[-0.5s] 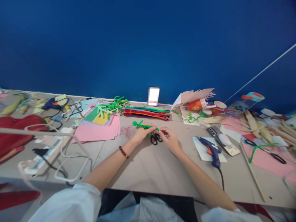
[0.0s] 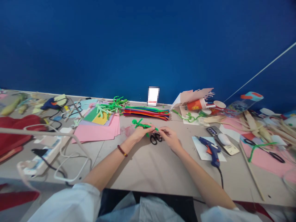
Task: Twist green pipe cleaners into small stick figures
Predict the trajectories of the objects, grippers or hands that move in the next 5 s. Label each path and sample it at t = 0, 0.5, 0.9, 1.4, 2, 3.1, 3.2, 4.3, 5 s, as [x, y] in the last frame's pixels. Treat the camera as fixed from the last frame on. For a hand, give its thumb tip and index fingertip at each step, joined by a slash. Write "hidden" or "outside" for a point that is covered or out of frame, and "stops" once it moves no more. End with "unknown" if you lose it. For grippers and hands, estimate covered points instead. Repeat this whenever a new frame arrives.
green pipe cleaner stick figure: [144, 126] [146, 134] [147, 140] [147, 140] [144, 127] [147, 127] [147, 127] [148, 122] [151, 125]
left hand: [155, 128]/[154, 129] [156, 128]/[156, 129] [159, 132]/[158, 132] [159, 132]/[159, 133] [155, 125]/[152, 127] [153, 128]/[155, 128] [153, 126]/[156, 128] [151, 124]/[153, 121] [153, 124]/[152, 127]
right hand: [159, 131]/[158, 131] [159, 129]/[158, 127] [160, 130]/[160, 128] [161, 130]/[161, 130] [160, 129]/[159, 127] [160, 130]/[160, 130] [161, 129]/[161, 130] [160, 129]/[159, 126] [158, 111]/[155, 110]

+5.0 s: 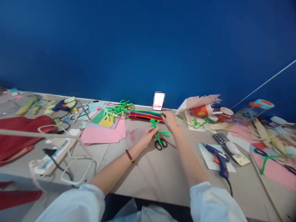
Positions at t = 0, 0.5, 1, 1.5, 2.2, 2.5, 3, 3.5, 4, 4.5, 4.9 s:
green pipe cleaner stick figure: [157, 129] [159, 129] [159, 123] [160, 125] [160, 125] [161, 125] [160, 125] [155, 118] stops
long green pipe cleaner: hidden hidden [150, 113] [151, 111] [151, 113] [153, 114] [162, 100] [180, 97] [178, 111] [170, 116] [175, 122]
left hand: [159, 128]/[158, 131] [161, 131]/[158, 135] [159, 123]/[159, 127] [160, 126]/[159, 130] [160, 127]/[159, 129] [160, 128]/[159, 129] [160, 127]/[158, 130] [158, 120]/[156, 123] [154, 119]/[155, 118] stops
right hand: [163, 115]/[160, 114] [164, 116]/[161, 116] [164, 115]/[162, 115] [160, 111]/[158, 111] [167, 114]/[163, 111] [165, 117]/[162, 117] [179, 103]/[176, 102] [191, 97]/[184, 96] [176, 102]/[178, 113] [164, 112]/[162, 116] [162, 118]/[162, 122]

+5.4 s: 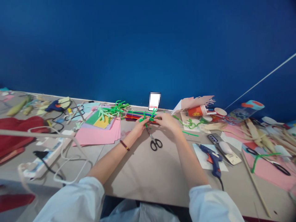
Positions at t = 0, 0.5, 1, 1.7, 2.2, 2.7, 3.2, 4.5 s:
long green pipe cleaner: [176, 128] [183, 117] [171, 118] [167, 118] [161, 123] [168, 117] [168, 117] [166, 124]
left hand: [150, 118]/[148, 118] [149, 117]/[146, 116] [152, 121]/[151, 119] [142, 115]/[148, 112] [149, 120]/[148, 110] [149, 118]/[147, 111] [149, 116]/[145, 114] [146, 116]/[145, 116]
right hand: [155, 120]/[153, 121] [161, 117]/[160, 118] [152, 122]/[151, 124] [151, 118]/[150, 120] [150, 116]/[151, 118] [151, 116]/[148, 115] [149, 116]/[148, 115] [148, 114]/[147, 115]

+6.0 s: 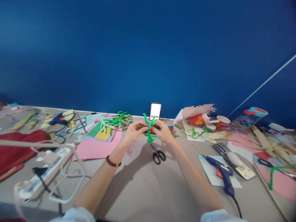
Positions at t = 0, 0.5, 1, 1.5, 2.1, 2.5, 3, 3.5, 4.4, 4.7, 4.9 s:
long green pipe cleaner: [170, 134] [170, 134] [171, 135] [170, 134] [169, 134] [171, 134] [177, 138] stops
left hand: [149, 129]/[146, 126] [149, 129]/[146, 128] [150, 128]/[149, 127] [151, 129]/[149, 128] [151, 130]/[148, 128] [152, 131]/[149, 130] [152, 133]/[149, 131] [151, 132]/[148, 130] [152, 130]/[150, 129] [150, 127]/[149, 126] [152, 128]/[151, 131]
right hand: [151, 127]/[150, 129] [152, 127]/[151, 130] [152, 127]/[151, 129] [152, 127]/[152, 129] [152, 128]/[151, 129] [153, 129]/[151, 131] [154, 133]/[150, 133] [153, 131]/[151, 131] [155, 129]/[152, 131] [153, 127]/[152, 129] [153, 127]/[151, 129]

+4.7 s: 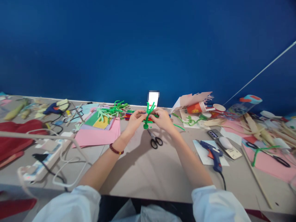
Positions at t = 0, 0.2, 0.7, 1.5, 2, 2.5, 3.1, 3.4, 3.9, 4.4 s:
left hand: [148, 115]/[146, 114] [149, 115]/[148, 119] [146, 115]/[143, 120] [145, 115]/[143, 120] [146, 114]/[146, 119] [147, 115]/[147, 119] [148, 119]/[144, 124] [147, 119]/[145, 124] [148, 117]/[146, 121] [147, 116]/[145, 116]

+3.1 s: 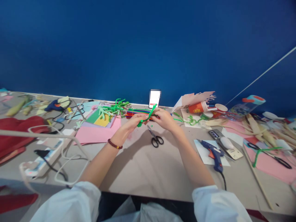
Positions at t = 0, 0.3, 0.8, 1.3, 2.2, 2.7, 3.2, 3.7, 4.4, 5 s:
long green pipe cleaner: [170, 118] [171, 119] [172, 122] [170, 121] [173, 120] [173, 122] [171, 120] [167, 118] [177, 124] [164, 123]
left hand: [149, 118]/[146, 123] [149, 117]/[146, 123] [149, 115]/[148, 120] [149, 115]/[147, 115] [147, 112]/[145, 115] [148, 116]/[149, 117] [151, 120]/[152, 121] [147, 111]/[147, 113] [149, 118]/[151, 120] [154, 122]/[155, 120]
right hand: [152, 116]/[149, 117] [152, 116]/[148, 117] [153, 114]/[149, 114] [148, 114]/[149, 117] [152, 115]/[148, 115] [153, 114]/[149, 114] [154, 117]/[155, 118] [150, 115]/[149, 118] [154, 114]/[152, 116] [156, 114]/[155, 116]

